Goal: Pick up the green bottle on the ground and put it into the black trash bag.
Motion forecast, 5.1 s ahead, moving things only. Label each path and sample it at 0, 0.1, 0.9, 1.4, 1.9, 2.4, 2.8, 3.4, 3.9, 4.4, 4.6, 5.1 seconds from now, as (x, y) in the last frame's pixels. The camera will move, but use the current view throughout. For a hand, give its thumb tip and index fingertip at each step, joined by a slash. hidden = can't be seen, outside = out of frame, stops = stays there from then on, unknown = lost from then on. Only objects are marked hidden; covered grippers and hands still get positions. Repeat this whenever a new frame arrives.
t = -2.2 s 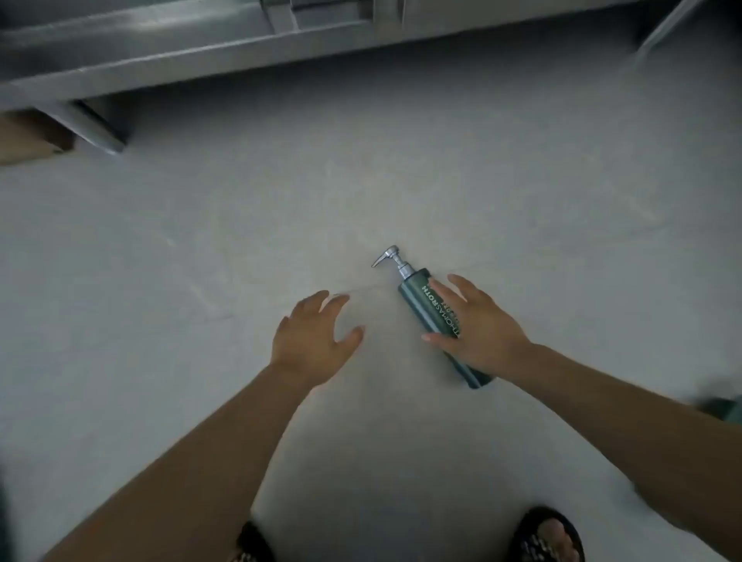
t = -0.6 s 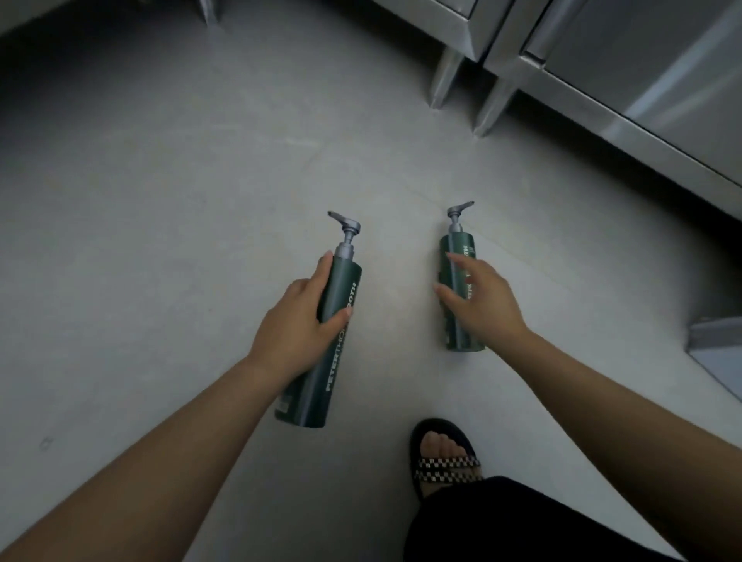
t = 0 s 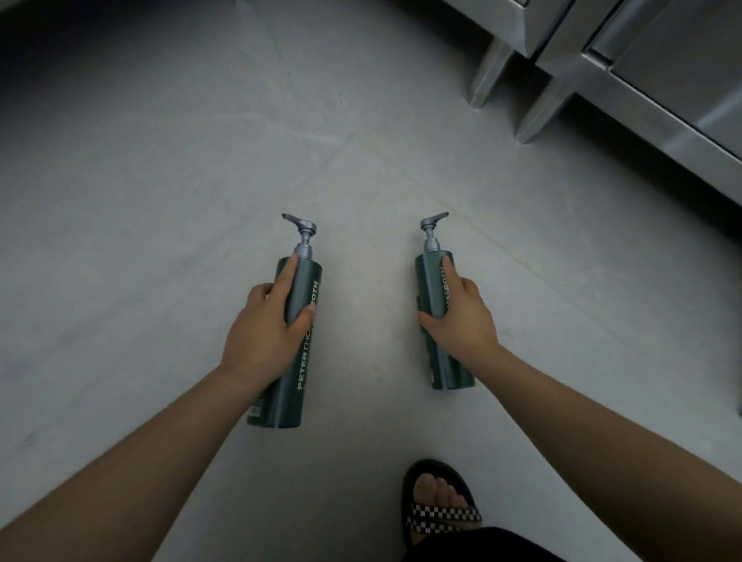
green pump bottle: (443, 316) (422, 319) hidden hidden hidden hidden hidden hidden hidden hidden hidden hidden
left hand: (312, 302)/(292, 245) (298, 300)/(274, 244) unknown
right hand: (415, 311)/(448, 254) (395, 313)/(423, 255) unknown

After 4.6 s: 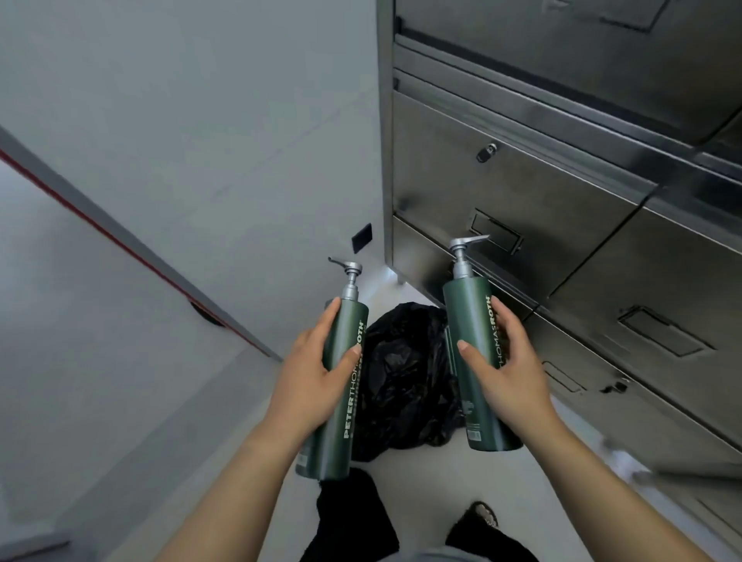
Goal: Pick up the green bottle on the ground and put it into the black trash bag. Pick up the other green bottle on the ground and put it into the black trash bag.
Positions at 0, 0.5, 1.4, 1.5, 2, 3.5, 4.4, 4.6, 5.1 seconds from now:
green pump bottle: (336, 385) (314, 359) (369, 371) (380, 373) (383, 383) stops
green pump bottle: (481, 359) (450, 381) (399, 438) (403, 441) (392, 418) (384, 403) stops
left hand: (358, 347)/(337, 295) (329, 305)/(331, 264) (386, 347)/(389, 322) (389, 357)/(391, 332) (365, 370)/(370, 356) outside outside outside outside
right hand: (458, 346)/(491, 297) (415, 323)/(452, 298) (390, 384)/(418, 376) (393, 389)/(420, 380) (384, 377)/(412, 371) outside outside unknown

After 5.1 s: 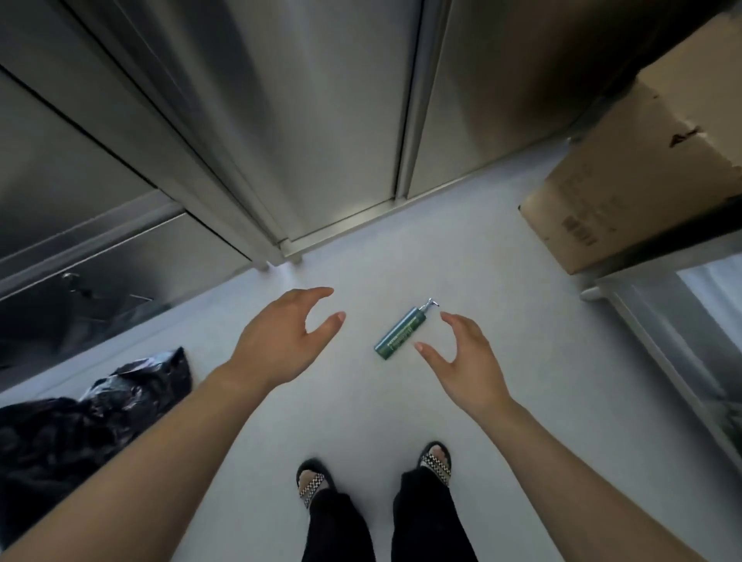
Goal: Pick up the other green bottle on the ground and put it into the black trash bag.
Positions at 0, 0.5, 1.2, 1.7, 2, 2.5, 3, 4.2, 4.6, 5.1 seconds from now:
green pump bottle: (402, 331) (403, 328) (399, 339) (380, 384) (307, 404) outside outside outside outside (54, 515)
left hand: (341, 311)/(334, 285) (349, 335)/(344, 322) (344, 341)/(337, 323) (262, 373)/(249, 328) outside unknown
right hand: (417, 343)/(440, 315) (385, 324)/(411, 313) (381, 340)/(402, 317) (345, 420)/(370, 326) outside/(181, 397) unknown

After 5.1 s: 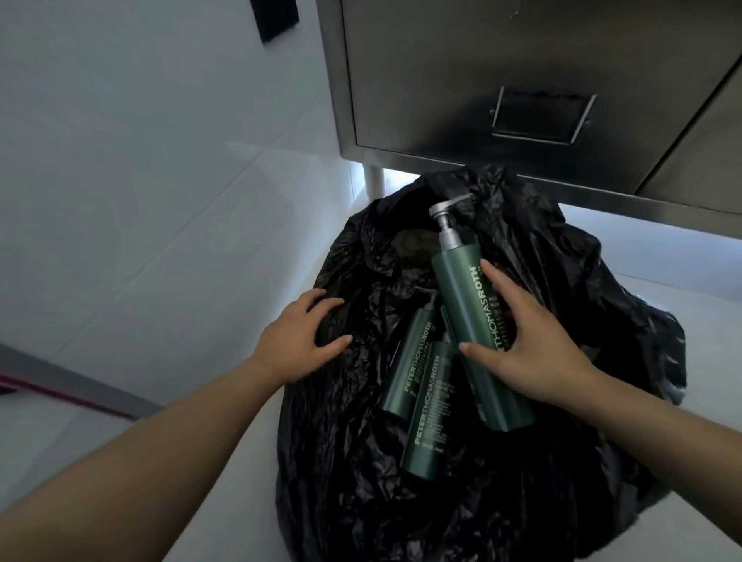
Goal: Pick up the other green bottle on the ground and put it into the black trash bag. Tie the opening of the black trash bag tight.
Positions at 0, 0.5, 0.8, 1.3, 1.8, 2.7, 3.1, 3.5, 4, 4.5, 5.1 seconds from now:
green pump bottle: (481, 331) (496, 317) (529, 315) (602, 325) (507, 348) (489, 362) stops
black trash bag: (464, 382) (464, 382) (464, 382) (455, 372) (466, 367) (478, 370) (507, 320) (517, 299) (519, 281) (545, 303) (546, 294)
left hand: (351, 335)/(341, 297) (334, 358)/(333, 318) (360, 362)/(349, 314) (356, 332)/(364, 290) (362, 333)/(384, 306) (410, 282)/(438, 265) (434, 257)/(459, 243) (464, 173)/(487, 155) (478, 184)/(498, 165) (598, 209)/(591, 202) (561, 209)/(558, 190)
right hand: (456, 344)/(483, 254) (470, 328)/(505, 231) (502, 327)/(536, 244) (573, 334)/(605, 257) (481, 349)/(513, 280) (572, 351)/(595, 315) (626, 246)/(627, 242) (563, 114)/(562, 110) (595, 157)/(587, 159) (643, 178)/(642, 182) (661, 149)/(665, 137)

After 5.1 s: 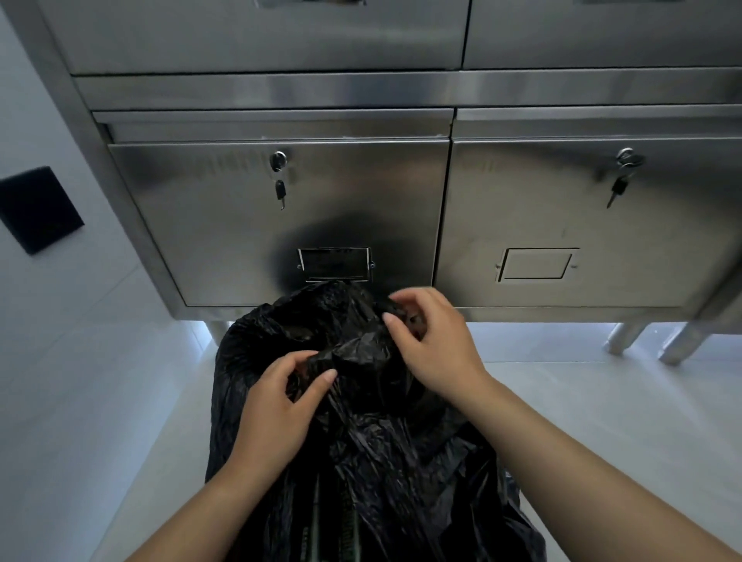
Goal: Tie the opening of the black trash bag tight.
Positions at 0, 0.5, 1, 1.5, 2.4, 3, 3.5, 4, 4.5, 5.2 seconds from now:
black trash bag: (365, 435) (333, 451) (338, 464) (312, 468) (310, 469) (297, 479) (309, 457) (321, 469) (322, 475) (318, 476)
left hand: (333, 373)/(328, 357) (251, 379)/(250, 394) (271, 370)/(261, 389) (244, 364)/(244, 382) (231, 392)/(244, 351) (182, 422)/(201, 435) (237, 389)/(220, 335) (285, 404)/(276, 393) (257, 395)/(266, 393) (278, 402)/(278, 379)
right hand: (386, 313)/(388, 302) (329, 378)/(318, 402) (254, 432)/(267, 384) (263, 395)/(263, 393) (284, 362)/(267, 354) (265, 375)/(255, 367) (270, 385)/(253, 379) (261, 388)/(272, 392) (288, 361)/(294, 375) (282, 380)/(276, 368)

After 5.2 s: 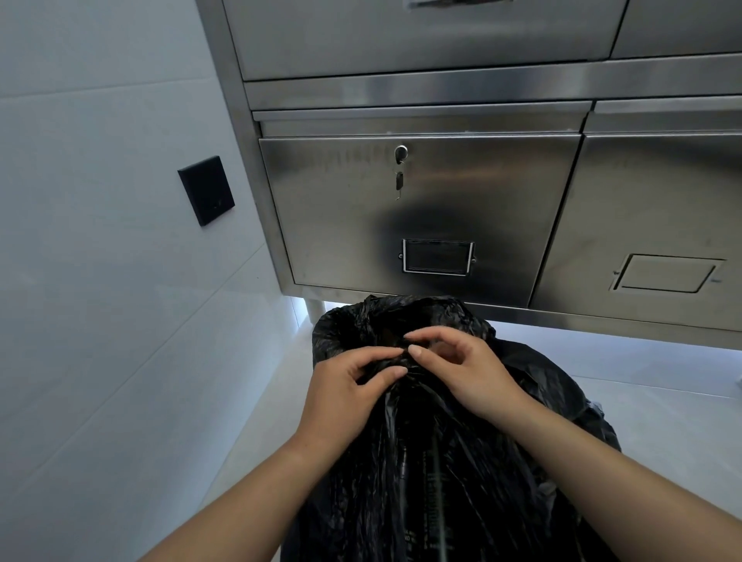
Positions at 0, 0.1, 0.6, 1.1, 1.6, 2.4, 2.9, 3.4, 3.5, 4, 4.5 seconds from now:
black trash bag: (441, 443) (440, 442) (436, 439) (436, 440) (434, 438) (440, 429) (436, 428) (441, 429) (439, 434) (440, 451) (441, 444)
left hand: (406, 369)/(407, 349) (401, 367)/(401, 346) (401, 381)/(403, 354) (401, 375)/(404, 360) (403, 372)/(406, 357) (387, 355)/(396, 352) (391, 353)/(397, 351) (396, 367)/(401, 351) (396, 378)/(398, 363) (392, 373)/(390, 359) (379, 360)/(377, 352)
right hand: (408, 351)/(402, 340) (405, 372)/(399, 337) (404, 381)/(395, 348) (406, 366)/(406, 378) (407, 357)/(407, 376) (403, 357)/(392, 341) (398, 346)/(390, 339) (409, 343)/(403, 345) (407, 355)/(404, 359) (417, 359)/(416, 365) (428, 355)/(427, 356)

